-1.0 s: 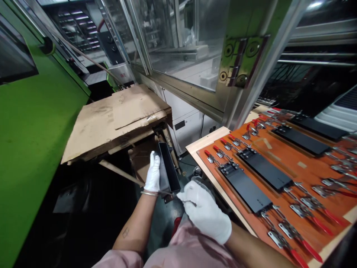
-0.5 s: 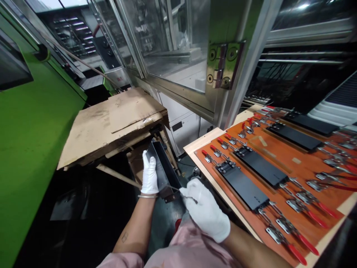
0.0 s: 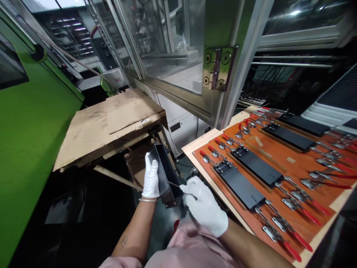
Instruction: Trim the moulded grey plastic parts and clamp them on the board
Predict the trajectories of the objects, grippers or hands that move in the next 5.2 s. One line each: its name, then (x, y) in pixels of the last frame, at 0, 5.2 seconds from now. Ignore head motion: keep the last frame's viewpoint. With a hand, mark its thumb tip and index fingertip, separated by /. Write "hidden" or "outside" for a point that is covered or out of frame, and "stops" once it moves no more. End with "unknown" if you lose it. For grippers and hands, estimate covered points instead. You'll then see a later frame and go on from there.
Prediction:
thin metal trimming knife: (180, 188) (182, 214)
right hand: (188, 191)/(183, 199) (196, 215)/(193, 229)

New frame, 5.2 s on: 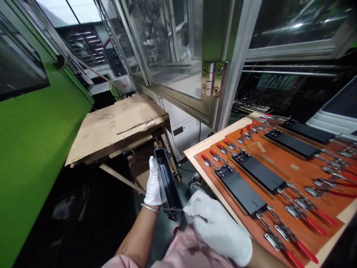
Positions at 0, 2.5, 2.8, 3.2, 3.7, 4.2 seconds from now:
dark grey moulded plastic part: hidden (158, 200) (151, 197) (160, 193) (170, 196) hidden
thin metal trimming knife: (181, 211) (181, 154) (163, 144) (161, 171) (169, 172) (184, 170)
right hand: (194, 212)/(191, 225) (178, 152)/(178, 155) (160, 144)/(160, 147) (164, 176)/(162, 181) (173, 176)/(171, 182) (189, 178)/(189, 184)

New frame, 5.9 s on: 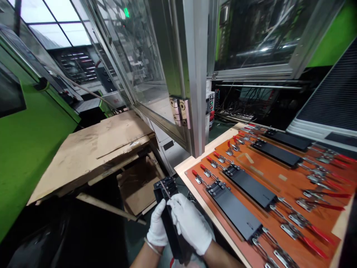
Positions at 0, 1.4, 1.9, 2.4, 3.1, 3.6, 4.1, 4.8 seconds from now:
dark grey moulded plastic part: (170, 219) (166, 220) (166, 218) (165, 219) (164, 220) (160, 210) (149, 193) (156, 210)
thin metal trimming knife: (167, 194) (165, 193) (169, 187) (172, 192) (169, 191) (163, 208) (168, 212) (164, 204)
left hand: (168, 200)/(171, 211) (160, 207)/(166, 209) (161, 205)/(165, 207) (156, 204)/(164, 200) (154, 207)/(163, 203) (153, 202)/(156, 198) (158, 203)/(134, 181) (149, 203)/(154, 193)
right hand: (170, 200)/(171, 210) (170, 199)/(169, 207) (164, 202)/(166, 213) (179, 199)/(174, 204) (176, 202)/(171, 210) (171, 218)/(166, 226) (175, 223)/(177, 231) (166, 213)/(165, 224)

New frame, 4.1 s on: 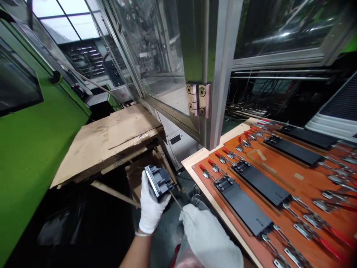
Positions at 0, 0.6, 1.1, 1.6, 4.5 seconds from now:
dark grey moulded plastic part: (159, 183) (165, 199) (165, 196) (166, 193) hidden
thin metal trimming knife: (177, 203) (174, 195) (167, 204) (166, 205) (174, 219)
left hand: (167, 193)/(144, 171) (158, 193)/(163, 184) unknown
right hand: (184, 213)/(186, 220) (176, 203)/(175, 213) (171, 208)/(174, 221) (175, 216)/(169, 225) (193, 228)/(184, 225)

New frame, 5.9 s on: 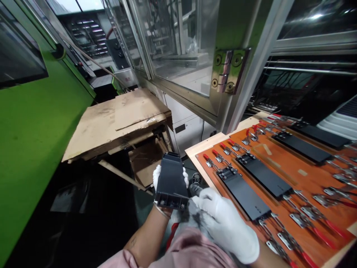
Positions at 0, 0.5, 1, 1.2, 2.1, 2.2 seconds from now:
dark grey moulded plastic part: (171, 182) (173, 179) (175, 178) (176, 179) (180, 177) (180, 176)
thin metal trimming knife: (187, 199) (189, 207) (192, 195) (191, 205) (186, 191) (185, 192)
left hand: (162, 165)/(180, 164) (164, 163)/(181, 164) (167, 163)/(182, 164) (167, 163)/(183, 164) (172, 161)/(188, 164) (172, 161)/(188, 164)
right hand: (199, 200)/(195, 210) (197, 200)/(199, 213) (202, 199)/(202, 211) (202, 202)/(202, 213) (198, 198)/(191, 203) (197, 199)/(188, 202)

